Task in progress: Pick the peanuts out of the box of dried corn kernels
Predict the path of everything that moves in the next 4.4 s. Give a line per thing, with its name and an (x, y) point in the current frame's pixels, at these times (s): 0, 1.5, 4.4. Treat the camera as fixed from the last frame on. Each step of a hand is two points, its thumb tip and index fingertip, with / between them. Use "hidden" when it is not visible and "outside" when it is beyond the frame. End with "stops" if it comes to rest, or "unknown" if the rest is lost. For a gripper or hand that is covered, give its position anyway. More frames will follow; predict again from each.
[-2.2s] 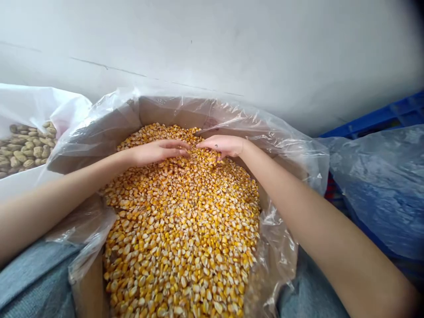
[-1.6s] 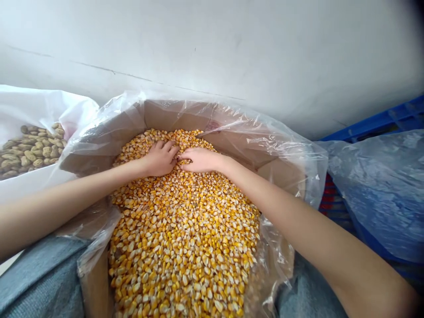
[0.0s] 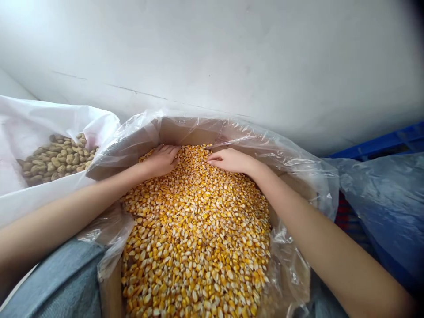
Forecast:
left hand: (184, 161)/(183, 150) (206, 237)/(206, 235) (226, 239)/(229, 230)

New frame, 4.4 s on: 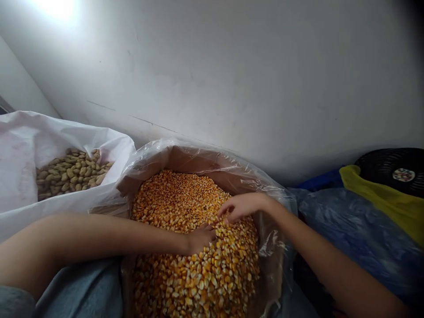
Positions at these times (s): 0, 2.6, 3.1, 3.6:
left hand: (219, 253)/(221, 246) (207, 193)/(211, 196) (187, 184)/(186, 178) (199, 191)/(198, 190)
right hand: (227, 221)/(220, 217) (213, 220)/(210, 219) (237, 220)/(235, 221) (215, 183)/(210, 178)

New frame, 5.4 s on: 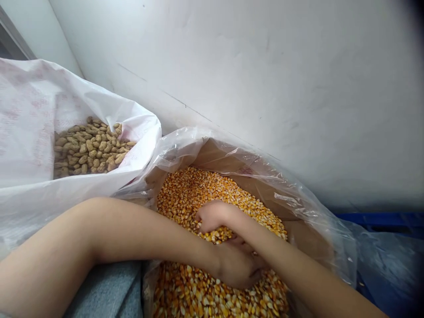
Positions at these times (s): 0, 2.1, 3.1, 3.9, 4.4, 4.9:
dried corn kernels: (215, 237) (214, 241) (211, 247) (214, 253) (216, 244) (213, 249)
left hand: (263, 276)/(269, 264) outside outside/(279, 317) (223, 187)/(221, 187) (217, 192)/(220, 191) (218, 198)/(219, 196)
right hand: (202, 232)/(201, 226) (215, 220)/(211, 216) (223, 195)/(218, 195) (262, 187)/(256, 182) outside/(153, 304) outside/(139, 275)

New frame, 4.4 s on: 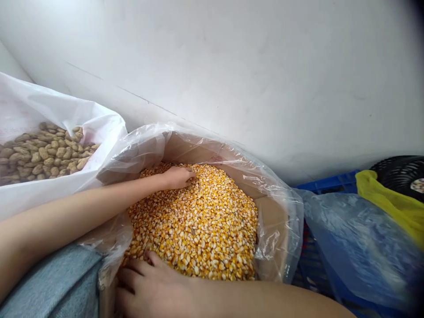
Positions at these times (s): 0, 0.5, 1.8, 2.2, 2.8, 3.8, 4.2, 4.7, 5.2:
dried corn kernels: (193, 231) (194, 238) hidden (197, 241) (192, 253) (193, 251) (189, 252) (184, 249) (190, 238)
left hand: (190, 183)/(193, 182) (191, 188)/(193, 186) (197, 157)/(196, 156) (195, 155)/(194, 155) (197, 155)/(196, 154) (194, 154)/(194, 153) stops
right hand: outside/(123, 297) outside/(114, 275) unknown

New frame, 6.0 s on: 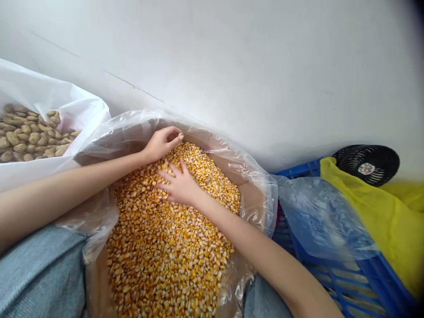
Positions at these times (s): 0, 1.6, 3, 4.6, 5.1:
dried corn kernels: (171, 231) hidden (177, 224) (178, 218) (181, 223)
handful of peanuts: (180, 136) (179, 163) (176, 159) (181, 168) (179, 168)
left hand: (183, 139)/(183, 137) (187, 160)/(189, 161) (185, 153)/(186, 155) (191, 164)/(191, 170) (188, 163)/(190, 168)

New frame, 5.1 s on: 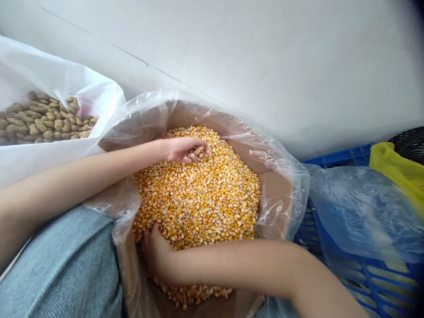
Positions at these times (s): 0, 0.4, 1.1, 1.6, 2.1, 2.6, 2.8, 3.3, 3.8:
handful of peanuts: (197, 153) (196, 152) (198, 152) (198, 153) (203, 159) stops
left hand: (207, 148)/(209, 154) (207, 148)/(209, 153) (208, 148)/(210, 152) (208, 147)/(211, 153) (213, 152)/(217, 159) (212, 154)/(218, 162) stops
right hand: (147, 257)/(144, 243) (179, 215)/(178, 215) (235, 171)/(223, 171) (232, 177)/(225, 174) (221, 176)/(225, 177) (225, 186)/(231, 187) (226, 184)/(231, 185) (219, 191)/(219, 191) (192, 221)/(192, 219)

